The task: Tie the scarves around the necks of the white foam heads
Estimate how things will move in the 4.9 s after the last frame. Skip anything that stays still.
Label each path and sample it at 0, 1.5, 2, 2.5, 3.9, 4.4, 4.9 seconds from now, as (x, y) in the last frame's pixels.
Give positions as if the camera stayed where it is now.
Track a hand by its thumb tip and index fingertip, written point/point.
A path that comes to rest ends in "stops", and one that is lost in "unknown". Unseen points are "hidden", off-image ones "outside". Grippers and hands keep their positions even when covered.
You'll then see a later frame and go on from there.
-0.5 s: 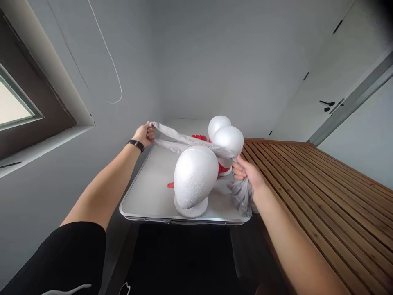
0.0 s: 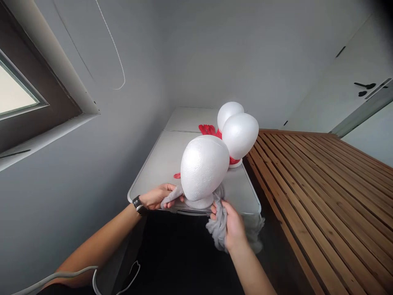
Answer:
gray scarf: (216, 215) (181, 217) (183, 218) (179, 214) (199, 223) (200, 227) (177, 188)
white foam head: (204, 170) (204, 170) (204, 170) (204, 170) (173, 163) (172, 165) (218, 159)
left hand: (178, 197)/(181, 201) (173, 200)/(173, 201) unknown
right hand: (219, 198)/(219, 204) (208, 214)/(213, 222) (209, 215)/(212, 212) (202, 213)/(202, 211) (167, 174)/(178, 142) (169, 176)/(179, 144) (211, 172)/(237, 140)

